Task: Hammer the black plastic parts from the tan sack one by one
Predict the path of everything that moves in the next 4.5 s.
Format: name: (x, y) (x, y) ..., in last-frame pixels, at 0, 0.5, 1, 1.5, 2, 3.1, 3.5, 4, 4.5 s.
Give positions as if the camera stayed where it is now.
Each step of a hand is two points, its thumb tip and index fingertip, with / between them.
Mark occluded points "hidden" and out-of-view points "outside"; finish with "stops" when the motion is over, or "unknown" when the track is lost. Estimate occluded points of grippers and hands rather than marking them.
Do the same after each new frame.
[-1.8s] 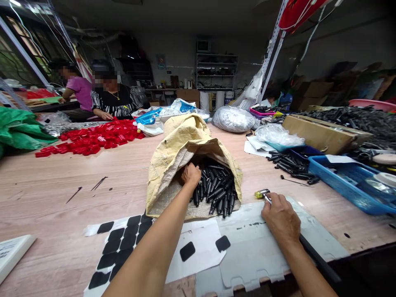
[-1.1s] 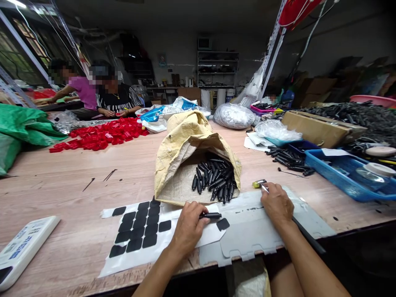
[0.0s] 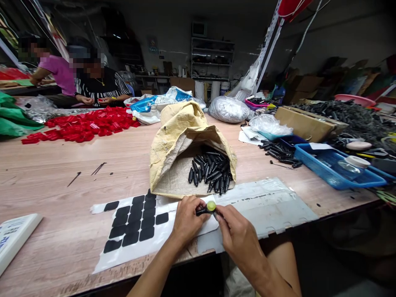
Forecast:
small mallet with yellow and black head: (229, 226) (278, 212) (277, 209) (278, 211) (276, 209) (269, 203) (240, 222) (230, 226) (276, 207)
black plastic part: (205, 210) (207, 207) (217, 235) hidden hidden hidden hidden hidden hidden
black plastic part: hidden hidden hidden hidden (194, 176) (206, 210) (206, 210) (203, 210) (205, 207)
left hand: (207, 213)/(207, 210) (206, 203)/(206, 214) (216, 236)/(217, 239) (211, 263)/(216, 227) (189, 175)/(198, 171) (208, 214)/(208, 210) (208, 213)/(208, 211) (206, 213)/(209, 210) (207, 206)/(207, 210)
right hand: (224, 216)/(215, 207) (260, 189)/(258, 184) (259, 189)/(258, 184) (259, 189)/(258, 185) (259, 189)/(258, 185) (255, 192)/(253, 186) (229, 214)/(222, 204) (222, 217)/(214, 209) (260, 186)/(258, 182)

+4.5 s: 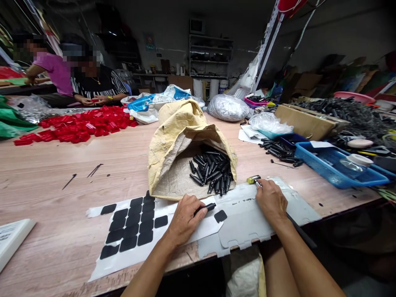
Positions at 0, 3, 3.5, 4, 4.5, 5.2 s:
small mallet with yellow and black head: (277, 206) (275, 202) (275, 202) (275, 202) (269, 199) (271, 207)
black plastic part: hidden hidden hidden hidden (196, 180) (204, 211)
woven sack with white lining: (235, 274) outside outside (243, 270) stops
left hand: (207, 208)/(208, 212) outside unknown
right hand: (261, 185)/(259, 181) (248, 280)/outside (247, 294)/outside (278, 229)/(288, 242) (266, 195)/(268, 192) (261, 201)/(262, 200)

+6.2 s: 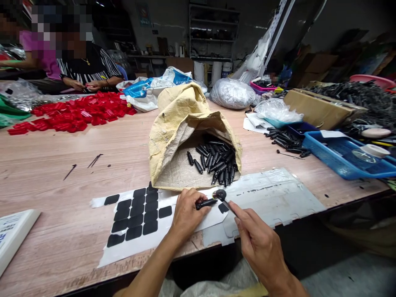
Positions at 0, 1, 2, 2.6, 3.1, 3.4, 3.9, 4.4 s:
small mallet with yellow and black head: (243, 224) (282, 196) (279, 196) (278, 194) (279, 194) (257, 204) (236, 219) (245, 210)
black plastic part: (190, 158) (190, 158) (190, 158) (190, 163) (205, 197) stops
left hand: (207, 207)/(208, 203) (209, 202)/(208, 203) (223, 270)/(226, 268) (188, 166)/(192, 163) (209, 199)/(208, 195) stops
right hand: (242, 221)/(231, 202) (274, 185)/(269, 176) (270, 184)/(267, 175) (270, 184)/(266, 175) (267, 181)/(265, 177) (251, 196)/(244, 186) (234, 211)/(221, 194) (238, 203)/(231, 187)

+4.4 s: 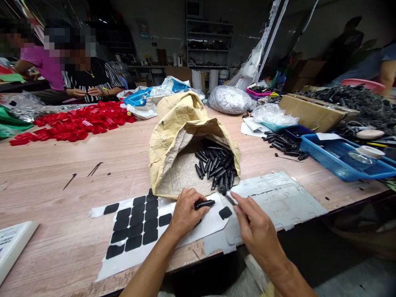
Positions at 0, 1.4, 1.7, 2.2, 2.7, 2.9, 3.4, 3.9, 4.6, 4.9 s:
small mallet with yellow and black head: (246, 216) (282, 209) (282, 208) (281, 207) (278, 205) (259, 216) (235, 228) (259, 212) (286, 208) (286, 209)
black plastic part: (199, 172) (199, 172) (199, 172) (201, 179) (206, 206) (205, 206) (204, 207) (206, 203) (217, 216) (225, 286)
left hand: (208, 207)/(207, 204) (226, 276)/(222, 256) (198, 171)/(199, 171) (200, 179)/(200, 178) (209, 210)/(206, 206) (207, 210)/(206, 205) (206, 211)/(206, 207) (209, 203)/(206, 207) (213, 215)/(209, 226) (229, 293)/(222, 270)
right hand: (239, 209)/(231, 193) (268, 193)/(267, 186) (269, 193)/(267, 186) (269, 193)/(267, 186) (268, 192)/(265, 190) (251, 205)/(244, 197) (231, 217)/(222, 202) (249, 203)/(244, 190) (270, 189)/(268, 182) (270, 189)/(269, 182)

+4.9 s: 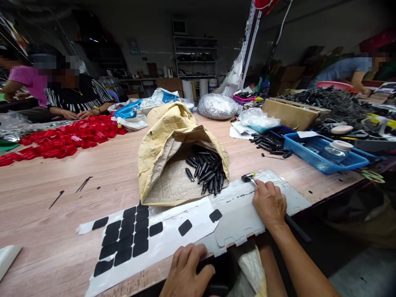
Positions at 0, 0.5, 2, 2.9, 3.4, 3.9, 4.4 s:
small mallet with yellow and black head: (273, 205) (272, 204) (225, 234) (270, 200) stops
black plastic part: (189, 175) (187, 171) (198, 210) (200, 206) hidden hidden hidden
black plastic part: hidden hidden hidden hidden hidden (198, 167) (200, 207)
left hand: (220, 296)/(213, 273) (192, 171)/(187, 175) (200, 213)/(201, 211) (198, 205)/(201, 209) (222, 293)/(223, 271) (205, 167)/(201, 168) (202, 210)/(201, 207)
right hand: (258, 188)/(257, 181) (258, 188)/(256, 181) (220, 222)/(207, 207) (255, 184)/(253, 178) stops

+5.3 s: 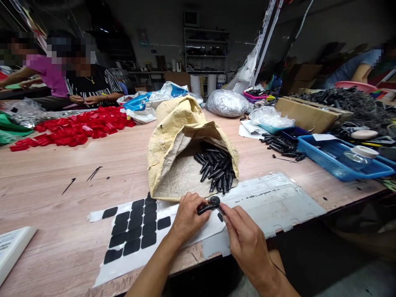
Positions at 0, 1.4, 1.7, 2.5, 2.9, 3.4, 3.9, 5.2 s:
small mallet with yellow and black head: (236, 229) (284, 197) (284, 198) (284, 198) (258, 222) (243, 228) (278, 199) (287, 202)
black plastic part: hidden hidden (208, 170) (208, 207) (208, 208) (207, 207) (206, 203) (209, 209)
left hand: (209, 210)/(208, 210) (223, 269)/(228, 253) (213, 170)/(211, 170) (210, 210)/(209, 206) (209, 211)/(210, 206) (208, 210)/(210, 207) (208, 204)/(209, 205) (208, 213)/(209, 205)
right hand: (228, 220)/(218, 204) (267, 181)/(265, 175) (266, 181)/(265, 175) (264, 180)/(263, 174) (242, 205)/(233, 197) (228, 214)/(220, 200) (263, 185)/(260, 178) (213, 209)/(215, 212)

